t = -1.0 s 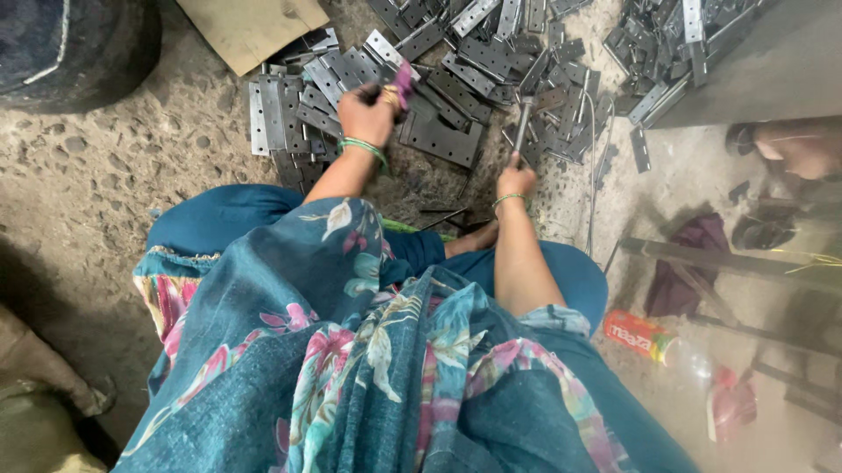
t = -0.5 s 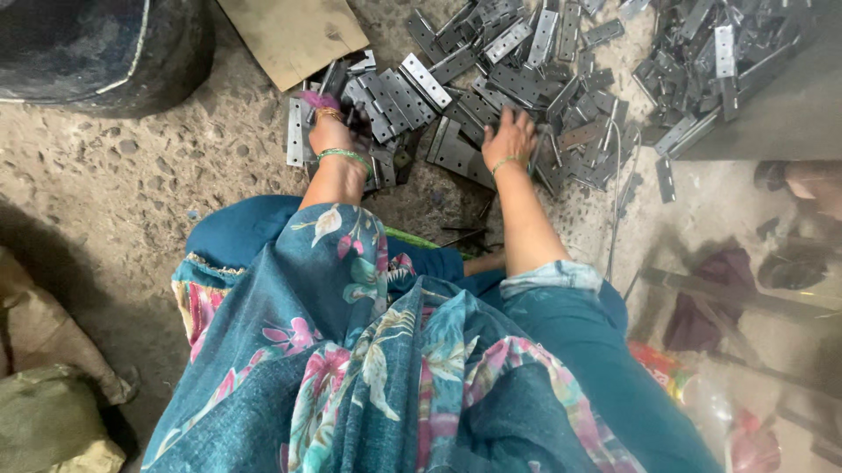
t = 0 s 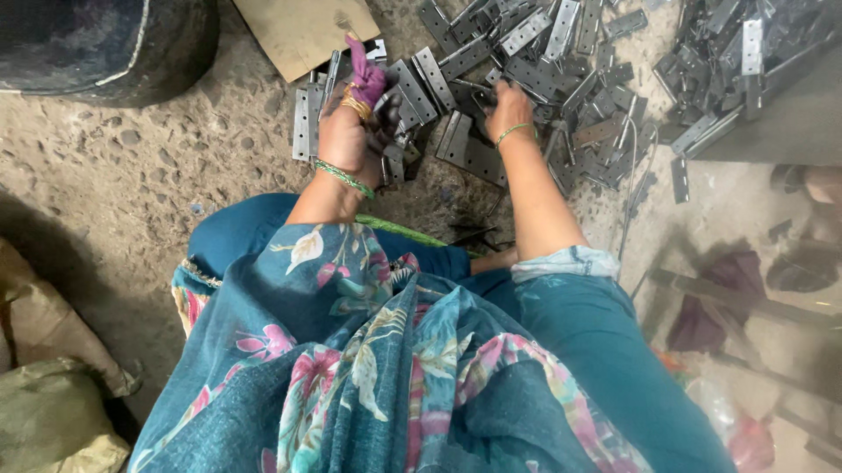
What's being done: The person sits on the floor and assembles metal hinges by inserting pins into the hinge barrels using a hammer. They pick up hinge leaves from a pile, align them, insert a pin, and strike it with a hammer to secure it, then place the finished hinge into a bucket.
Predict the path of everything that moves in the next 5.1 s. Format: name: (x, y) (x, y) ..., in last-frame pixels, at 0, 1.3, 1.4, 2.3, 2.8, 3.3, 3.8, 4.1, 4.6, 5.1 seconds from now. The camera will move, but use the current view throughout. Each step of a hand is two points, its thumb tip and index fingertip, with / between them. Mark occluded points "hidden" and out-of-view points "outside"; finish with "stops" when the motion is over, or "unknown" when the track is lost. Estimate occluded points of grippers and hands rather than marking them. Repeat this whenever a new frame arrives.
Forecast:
metal hammer: (568, 143) (568, 143) (568, 143) (528, 148) (554, 136) (463, 154) (477, 148) (471, 151) (542, 164) hidden
steel hinge: (334, 75) (303, 97) stops
steel hinge: (474, 99) (452, 157) (465, 160) (446, 144) (450, 152) (446, 153) (448, 153) (447, 157) (422, 96) (328, 79)
left hand: (370, 80)/(377, 77) (437, 121)/(429, 111) (441, 136)/(430, 108) (439, 161)/(443, 140) (442, 167)/(447, 147) (438, 170)/(441, 151) (432, 169)/(443, 146) (434, 170)/(443, 151) (429, 115)/(415, 99) (344, 99)/(306, 102)
right hand: (491, 109)/(496, 87) (467, 170)/(468, 140) (477, 179)/(482, 146) (507, 185)/(531, 170) (521, 176)/(515, 180) (468, 188)/(478, 189) (480, 181)/(469, 194) (475, 185)/(468, 196) (529, 186)/(545, 189) (505, 145)/(516, 128)

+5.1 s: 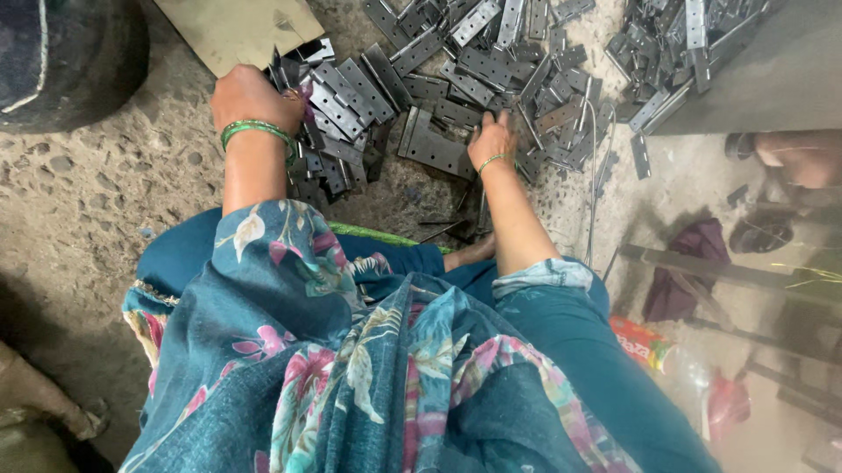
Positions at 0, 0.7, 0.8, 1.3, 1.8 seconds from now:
steel hinge: (284, 72) (322, 80) (324, 83) (335, 112) (335, 112)
steel hinge: (457, 116) (449, 123) (450, 127) (449, 159) (428, 162)
left hand: (304, 92)/(262, 98) (338, 99)/(313, 71) (341, 101)/(321, 71) (432, 185)/(437, 138) (424, 173)/(426, 158)
right hand: (477, 129)/(486, 110) (462, 141)/(457, 111) (464, 138)/(461, 110) (452, 163)/(461, 148) (465, 200)/(479, 189)

